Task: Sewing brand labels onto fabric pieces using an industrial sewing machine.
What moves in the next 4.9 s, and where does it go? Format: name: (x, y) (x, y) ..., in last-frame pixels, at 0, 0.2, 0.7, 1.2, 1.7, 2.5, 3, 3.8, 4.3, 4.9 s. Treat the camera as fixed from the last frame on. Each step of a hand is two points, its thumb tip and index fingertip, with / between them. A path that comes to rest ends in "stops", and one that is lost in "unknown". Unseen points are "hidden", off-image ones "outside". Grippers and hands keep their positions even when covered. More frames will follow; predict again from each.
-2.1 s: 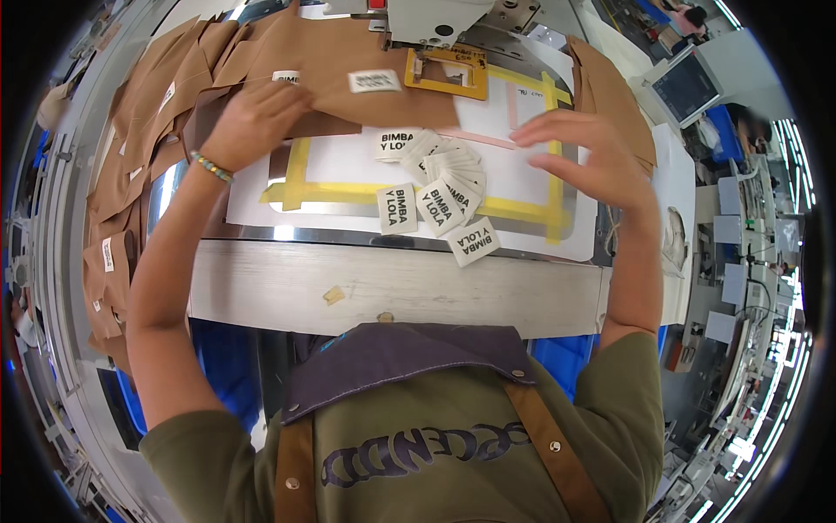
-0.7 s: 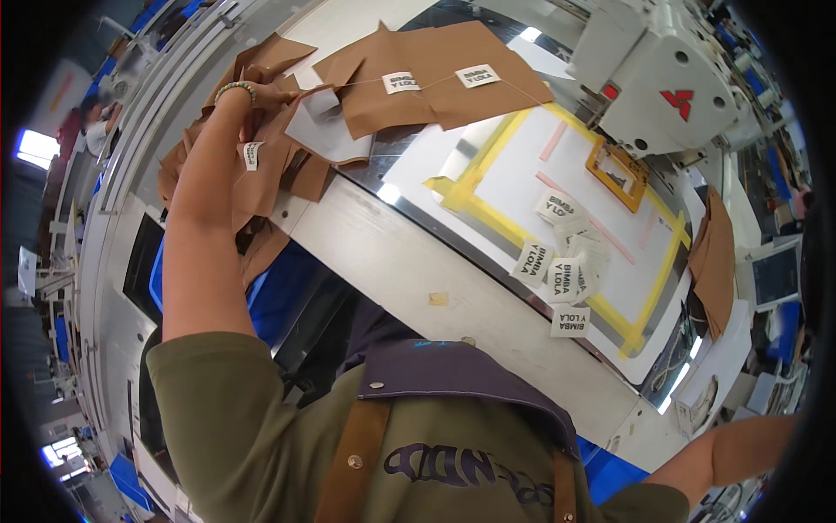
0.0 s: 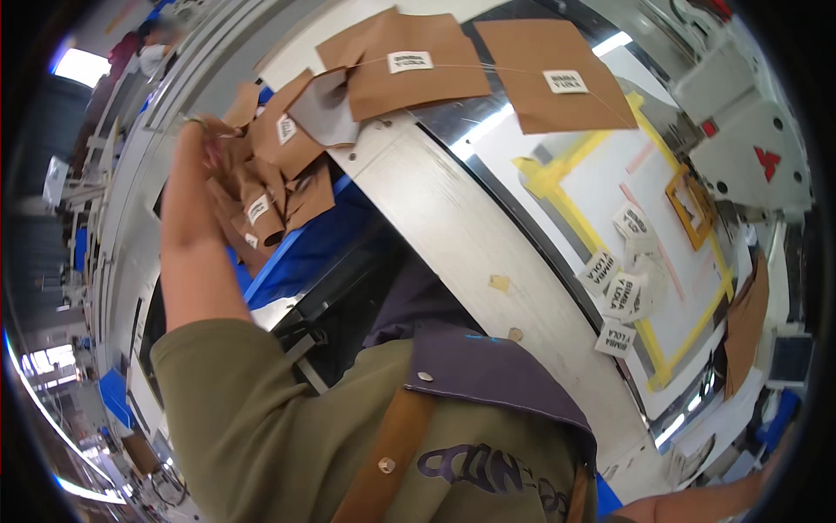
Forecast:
bunch of labeled brown fabric pieces: (261, 190) (253, 141) stops
brown fabric piece: (746, 320) (746, 320) (746, 320) (746, 320) (752, 312) (712, 247) (666, 215) (676, 225) (677, 220) (669, 240)
left hand: (235, 123)/(215, 142) (280, 9)/(273, 7) (452, 91)/(458, 71) (569, 105)/(599, 97) (590, 186)/(620, 167) (638, 232)/(661, 227) (597, 175)/(627, 173) (597, 177)/(626, 171) (596, 193)/(629, 182) (599, 180)/(621, 175)

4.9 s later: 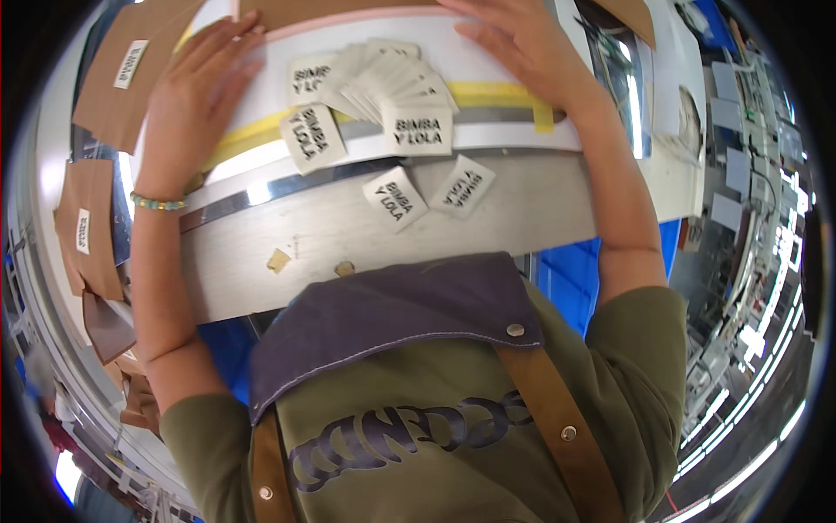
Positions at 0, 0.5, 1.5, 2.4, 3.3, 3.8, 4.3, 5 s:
brown fabric piece: (333, 8) outside outside outside outside outside outside outside
white BIMBA Y LOLA label: (462, 186) (455, 196) (336, 33) outside outside outside outside outside
left hand: (248, 65)/(258, 31) (231, 57)/(243, 20) (329, 43)/(333, 25) (322, 25)/outside (312, 19)/outside (298, 12)/outside (283, 17)/outside unknown
right hand: (462, 38)/(441, 2) (473, 191)/(450, 178) (371, 26)/(356, 11) outside (378, 8)/outside outside outside outside

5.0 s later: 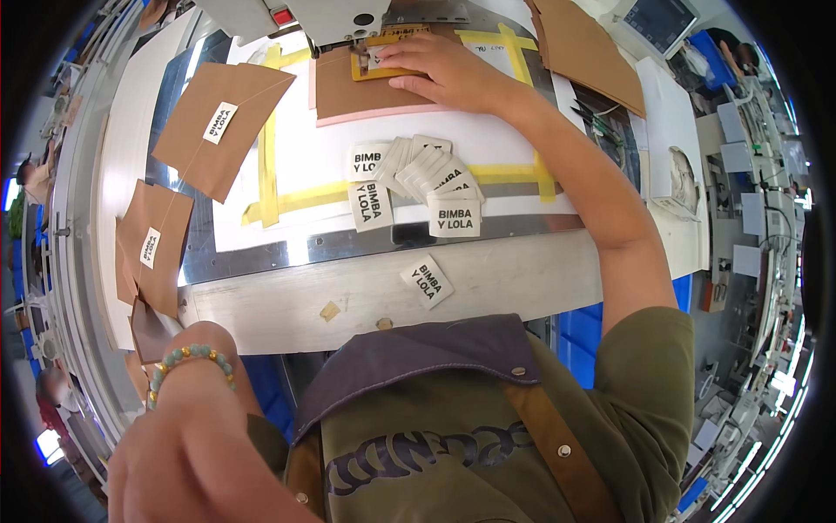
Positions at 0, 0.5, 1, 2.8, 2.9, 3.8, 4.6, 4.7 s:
brown fabric piece: (372, 92) (379, 79) (397, 75) (358, 83) (359, 83) (395, 88) (234, 113) (237, 121)
white BIMBA Y LOLA label: (383, 58) (385, 52) (351, 56) (351, 56) (351, 56) (391, 64) (234, 106) (236, 112)
right hand: (393, 86)/(381, 65) (404, 75)/(390, 52) (483, 22)/(478, 10) (433, 76)/(424, 59) (429, 82)/(422, 63) (465, 108)/(462, 86) (480, 276)/(483, 234) (478, 289)/(488, 244)

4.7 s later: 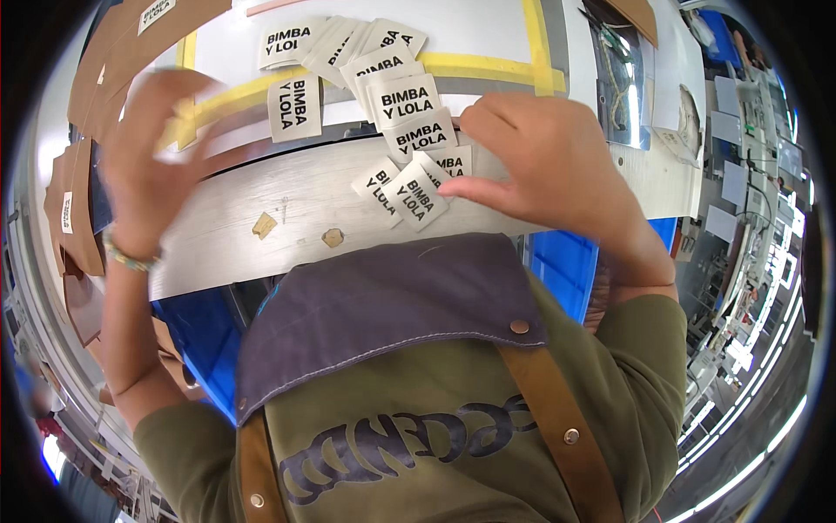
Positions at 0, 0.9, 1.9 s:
bunch of white brand labels: (415, 120) (408, 139) (390, 57)
left hand: (212, 125)/(201, 96) (353, 197)/(381, 168) (335, 118)/(328, 17)
right hand: (453, 195)/(467, 139) (421, 157)/(440, 137) (418, 208)/(388, 178)

